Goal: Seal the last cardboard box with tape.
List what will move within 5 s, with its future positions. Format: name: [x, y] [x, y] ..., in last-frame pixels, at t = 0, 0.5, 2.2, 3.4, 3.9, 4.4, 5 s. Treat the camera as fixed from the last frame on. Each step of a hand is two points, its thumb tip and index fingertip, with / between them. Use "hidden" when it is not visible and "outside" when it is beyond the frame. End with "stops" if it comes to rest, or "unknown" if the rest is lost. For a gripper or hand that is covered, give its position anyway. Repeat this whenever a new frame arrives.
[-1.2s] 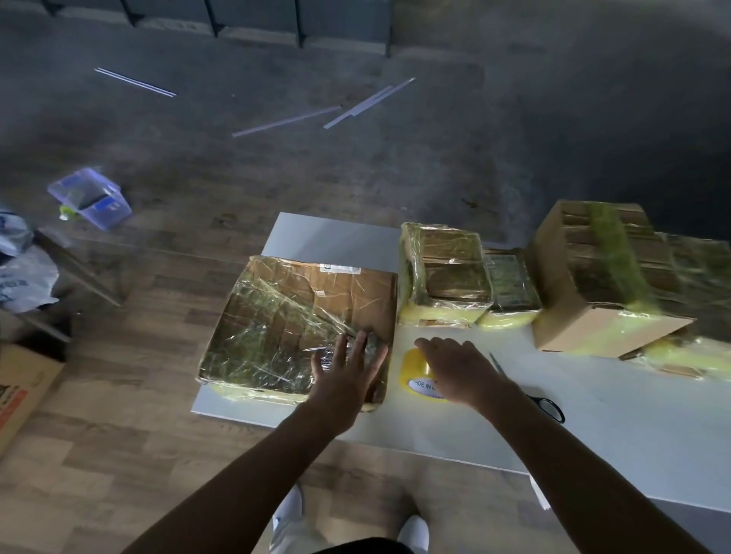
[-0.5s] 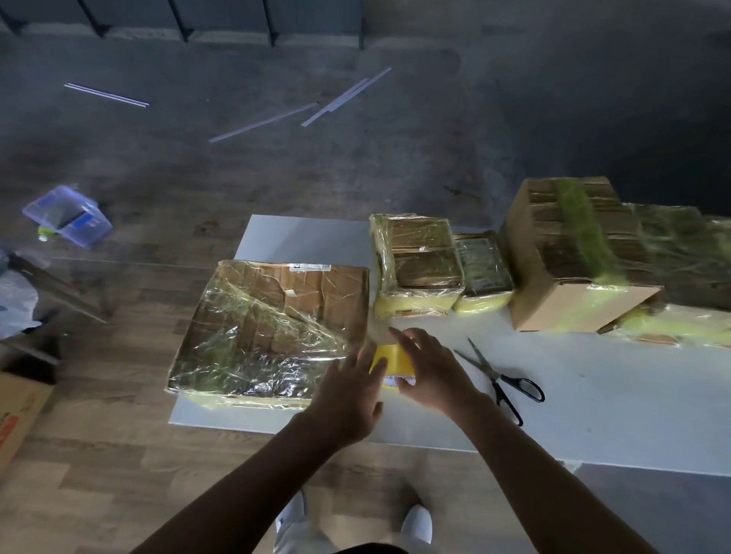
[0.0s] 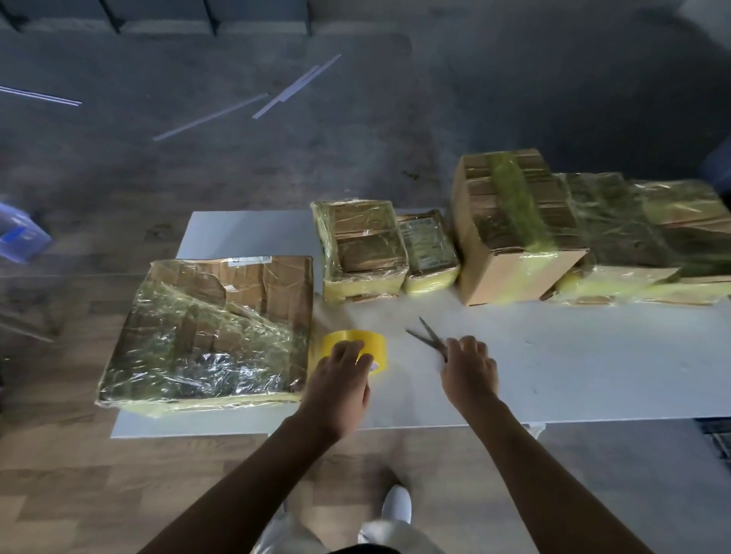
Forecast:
yellow tape roll: [354, 351] [355, 353] [356, 353] [356, 351] [354, 352] [363, 354] [393, 363]
black-handled scissors: [444, 350] [445, 356] [345, 314] [331, 314] [331, 313] [338, 311] [340, 312]
left hand: [357, 401]/[368, 375] [357, 393]/[371, 372] [351, 349]/[356, 353] [354, 349]/[360, 358] [351, 353]/[355, 356] [357, 354]/[359, 356] [382, 359]/[390, 368]
right hand: [447, 362]/[450, 344] [448, 370]/[460, 360] [363, 312]/[361, 303] [337, 293]/[336, 298] [346, 310]/[334, 302] [357, 304]/[348, 297] [356, 316]/[351, 290]

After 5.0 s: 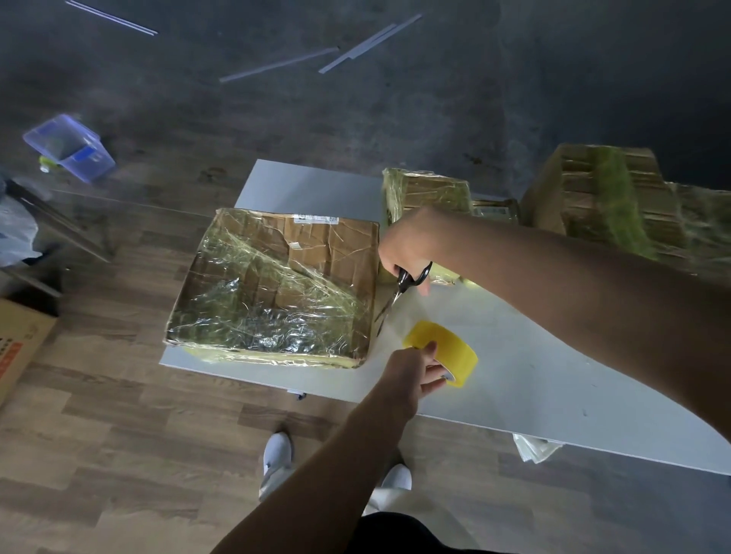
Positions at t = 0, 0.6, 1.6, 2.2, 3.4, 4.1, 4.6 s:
large flat taped cardboard box: [279, 287] [279, 287] [279, 287] [279, 287] [273, 284] [232, 226] [286, 215]
yellow tape roll: [441, 353] [453, 351] [463, 351] [472, 352] stops
black-handled scissors: [401, 290] [491, 318] [504, 352] stops
left hand: [434, 346]/[440, 357] [439, 342]/[446, 343] [457, 344]/[419, 332] [358, 303]/[368, 301] [209, 273]/[205, 276] [171, 158]/[180, 145] [251, 223]/[241, 227]
right hand: [418, 298]/[415, 270] [489, 331]/[504, 313] [523, 363]/[519, 353] [395, 293]/[403, 299] [350, 290]/[370, 293] [306, 232]/[325, 218] [335, 231]/[358, 243]

